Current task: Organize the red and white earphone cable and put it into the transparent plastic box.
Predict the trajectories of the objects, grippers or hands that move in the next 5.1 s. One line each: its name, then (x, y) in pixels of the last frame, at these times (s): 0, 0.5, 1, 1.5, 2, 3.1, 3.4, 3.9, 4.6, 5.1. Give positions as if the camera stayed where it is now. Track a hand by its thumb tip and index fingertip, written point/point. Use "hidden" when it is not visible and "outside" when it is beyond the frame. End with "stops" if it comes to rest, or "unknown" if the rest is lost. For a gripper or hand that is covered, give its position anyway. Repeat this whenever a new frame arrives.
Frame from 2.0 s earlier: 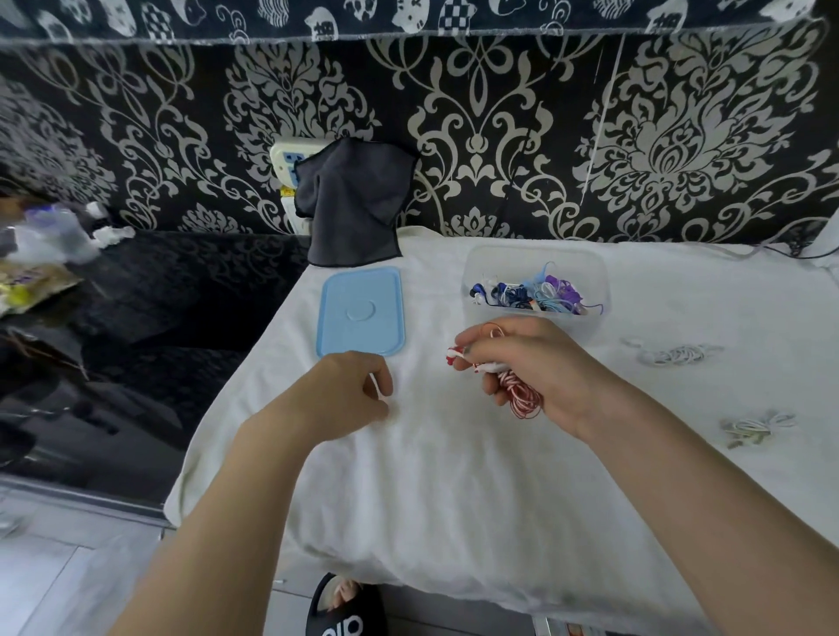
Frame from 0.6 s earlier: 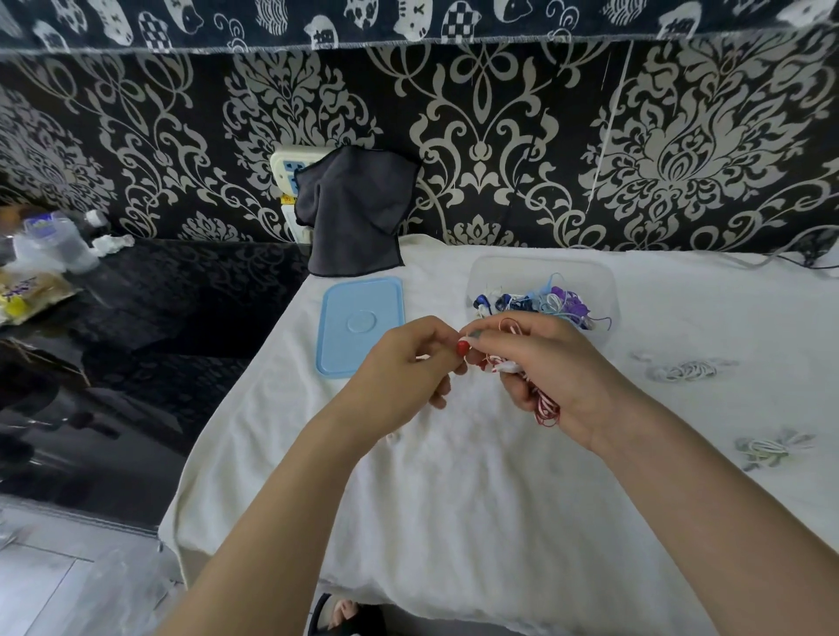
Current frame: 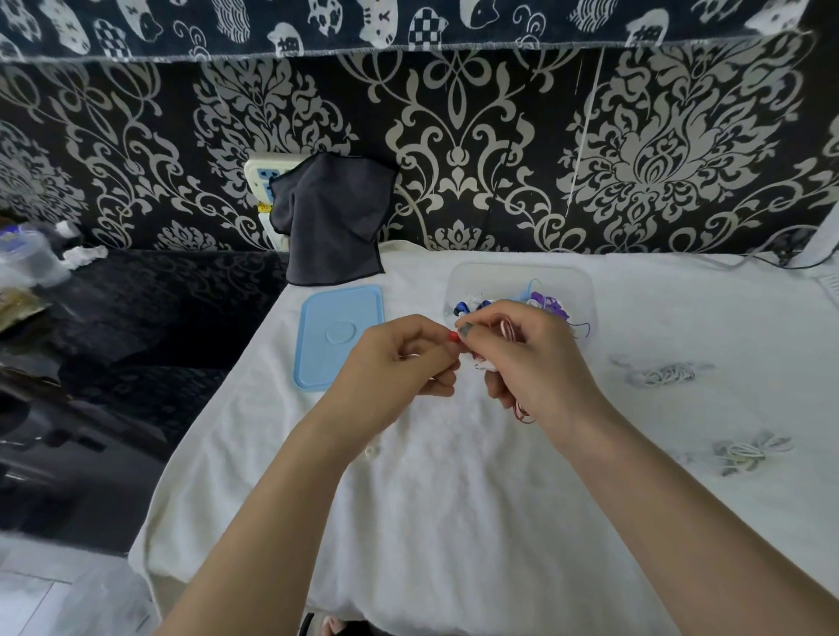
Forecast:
small white ear tip: hidden (456, 339) (448, 336) (445, 333) (441, 332) (450, 324) (451, 321) (454, 322) (447, 326) (444, 318)
left hand: (448, 351)/(457, 351) (444, 341)/(435, 349) (432, 335)/(442, 341) (427, 349)/(448, 327) (432, 342)/(445, 330) (442, 330)/(450, 328) (445, 326)/(454, 324) (445, 327)/(452, 326) (434, 336)/(437, 333) (429, 320)/(436, 321)

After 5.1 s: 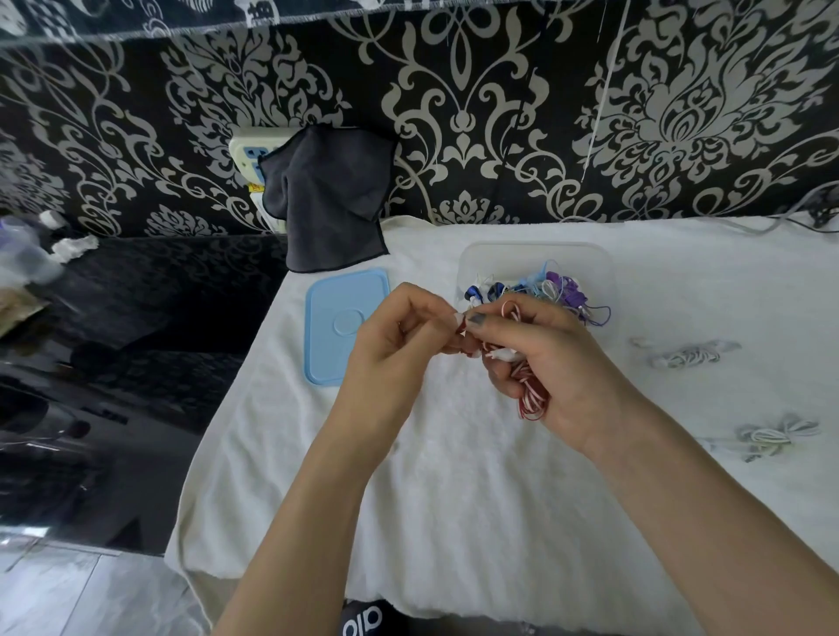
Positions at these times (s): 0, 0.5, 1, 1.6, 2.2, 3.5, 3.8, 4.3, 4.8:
red and white earphones: (522, 375) (526, 372) (523, 376) (502, 375) (521, 368) (495, 394) (497, 395) (489, 379) (490, 380)
left hand: (444, 322)/(451, 322) (455, 318)/(462, 321) (455, 325)/(462, 326) (448, 328)/(440, 337) (426, 308)/(448, 318) (391, 427)/(393, 425) (389, 408)/(394, 411) (437, 367)/(431, 357) (434, 365)/(431, 353)
right hand: (470, 324)/(467, 332) (471, 321)/(470, 324) (470, 325)/(459, 329) (465, 313)/(459, 332) (474, 309)/(460, 315) (443, 339)/(440, 361) (448, 343)/(440, 353) (455, 334)/(440, 337) (457, 340)/(446, 343)

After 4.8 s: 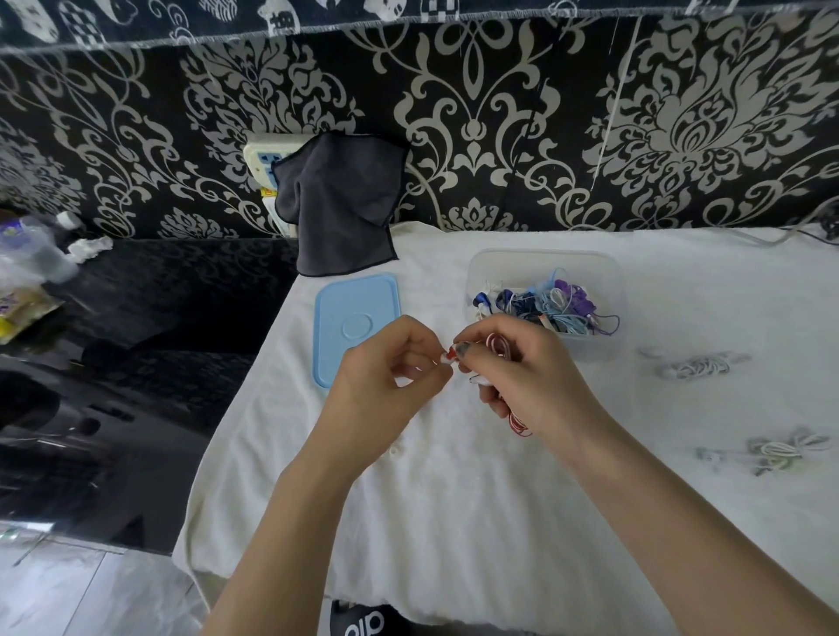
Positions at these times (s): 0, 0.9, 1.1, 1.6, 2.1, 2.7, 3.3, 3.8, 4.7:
red and white earphones: (498, 387) (510, 394) (523, 394) (537, 393) (524, 399) (517, 397) stops
small white ear tip: (446, 359) (451, 356) (458, 359) (462, 356) (454, 352) (456, 342) (457, 338) (459, 335) (460, 328)
left hand: (443, 371)/(440, 359) (448, 366)/(458, 352) (455, 367)/(463, 359) (458, 361)/(463, 353) (454, 356)/(451, 354) (451, 348)/(457, 347) (449, 342)/(448, 344) (448, 341)/(447, 341) (451, 332)/(460, 336)
right hand: (466, 347)/(455, 350) (467, 348)/(461, 357) (469, 350)/(465, 363) (473, 349)/(476, 359) (466, 345)/(469, 359) (468, 337)/(469, 360) (473, 333)/(471, 354) (475, 331)/(474, 352) (467, 331)/(466, 352)

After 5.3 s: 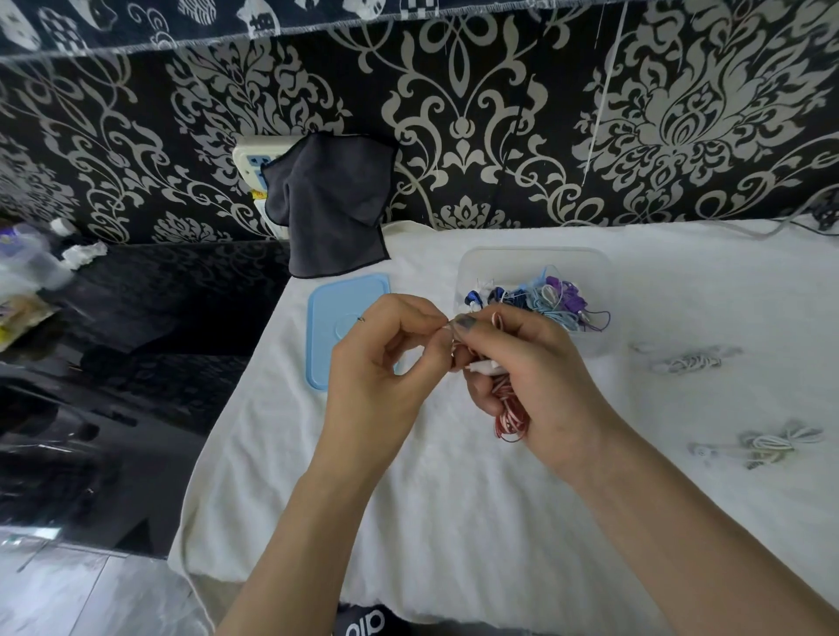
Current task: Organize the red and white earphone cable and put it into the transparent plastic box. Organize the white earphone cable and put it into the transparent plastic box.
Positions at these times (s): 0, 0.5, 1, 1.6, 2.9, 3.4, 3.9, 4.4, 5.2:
red and white earphones: (505, 392) (511, 394) (514, 379) (534, 276) (513, 296) stops
white earphones: (688, 361) (688, 361) (688, 361) (688, 361) (664, 366) (580, 412) (543, 399) (496, 390) (456, 405)
left hand: (441, 337)/(443, 340) (447, 333)/(455, 323) (437, 332)/(447, 304) (489, 344)/(508, 321) (502, 365)/(494, 335) (496, 333)/(477, 315) (458, 374)/(476, 373) (397, 398)/(404, 398) (348, 439)/(356, 437)
right hand: (458, 326)/(463, 350) (459, 321)/(472, 350) (468, 316)/(456, 325) (507, 260)/(517, 247) (658, 366)/(670, 381) (552, 383)/(534, 376) (508, 370)/(479, 361) (461, 374)/(468, 367) (462, 394)/(441, 394)

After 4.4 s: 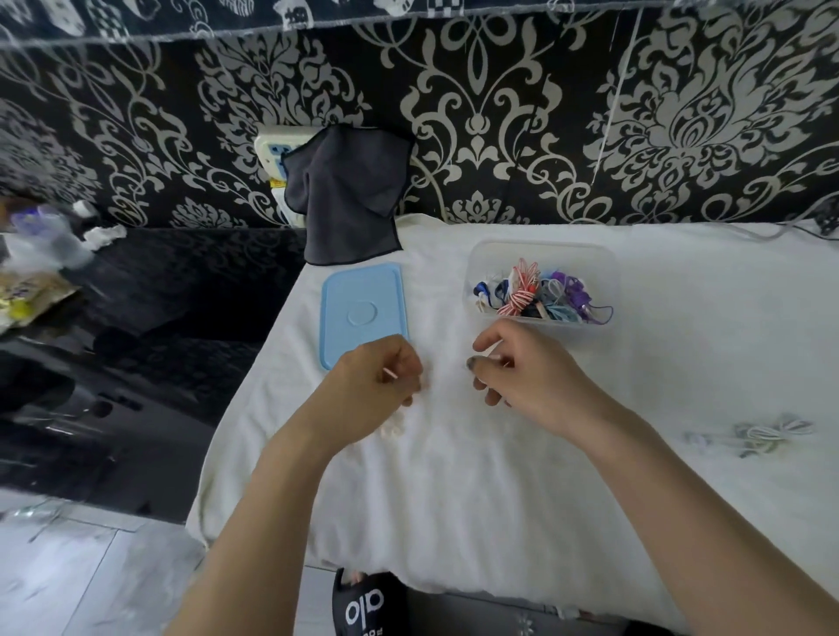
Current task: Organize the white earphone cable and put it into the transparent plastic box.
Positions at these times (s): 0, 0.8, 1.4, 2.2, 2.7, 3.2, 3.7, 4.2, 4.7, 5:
white earphones: (505, 371) (465, 387) (476, 374) (461, 361) (487, 370) stops
small white ear tip: hidden hidden (423, 373) (438, 361) (443, 350) (445, 344) (447, 344) (452, 346) (458, 361) (456, 361)
left hand: (408, 380)/(415, 379) (358, 418)/(367, 416) (423, 378)/(421, 371) (433, 373)/(431, 362) (436, 360)/(445, 346) (435, 354)/(444, 340) (436, 355)/(442, 342) (385, 408)/(389, 400) (376, 404)/(378, 405) (415, 364)/(415, 354)
right hand: (470, 358)/(476, 352) (470, 379)/(449, 379) (453, 358)/(441, 349) (448, 350)/(440, 343) (457, 344)/(453, 341) (457, 340)/(451, 340) (458, 342)/(448, 340) (459, 343)/(444, 340) (461, 340)/(447, 334) (456, 338)/(448, 332)

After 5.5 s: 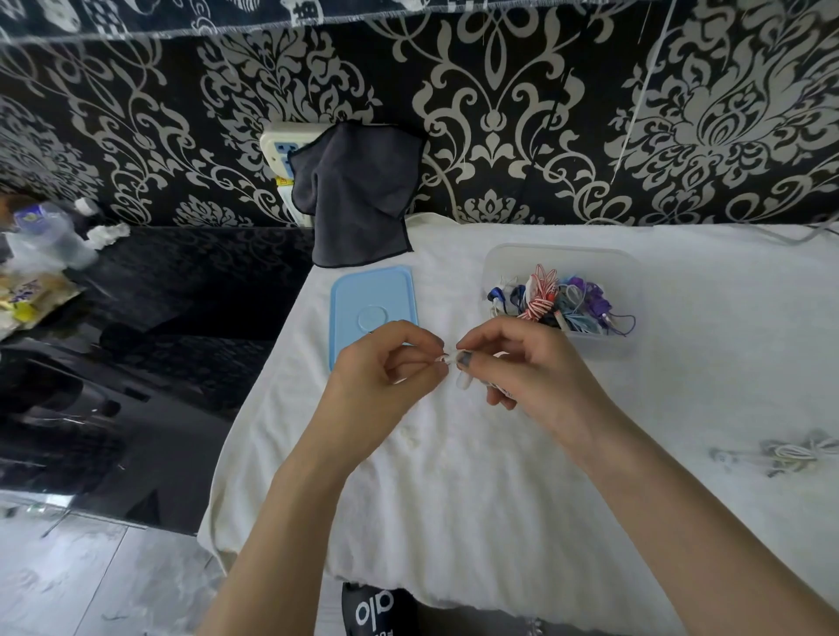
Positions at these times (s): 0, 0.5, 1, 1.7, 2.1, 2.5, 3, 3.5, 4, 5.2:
white earphones: (496, 384) (489, 380) (508, 388) (525, 391) (531, 390) (532, 387) (531, 386) (526, 387) (522, 383) (508, 388)
small white ear tip: (464, 380) (464, 380) (470, 382) (485, 394) (492, 393) (491, 389) (490, 384) (490, 385) (488, 376) (489, 365)
small white ear tip: (446, 359) (447, 358) (454, 359) (460, 366) (467, 364) (467, 357) (469, 353) (467, 354) (469, 343) (472, 338)
left hand: (439, 370)/(438, 356) (439, 372)/(444, 356) (445, 369)/(457, 354) (455, 380)/(459, 365) (460, 378)/(469, 363) (462, 366)/(473, 354) (462, 359)/(471, 353) (459, 358)/(471, 352) (461, 342)/(469, 345) (472, 340)/(468, 337)
right hand: (462, 355)/(462, 353) (463, 355)/(462, 355) (472, 353)/(469, 358) (472, 367)/(466, 367) (482, 365)/(475, 366) (482, 360)/(475, 360) (481, 356)/(477, 356) (480, 356)/(482, 360) (481, 345)/(491, 351) (470, 341)/(471, 343)

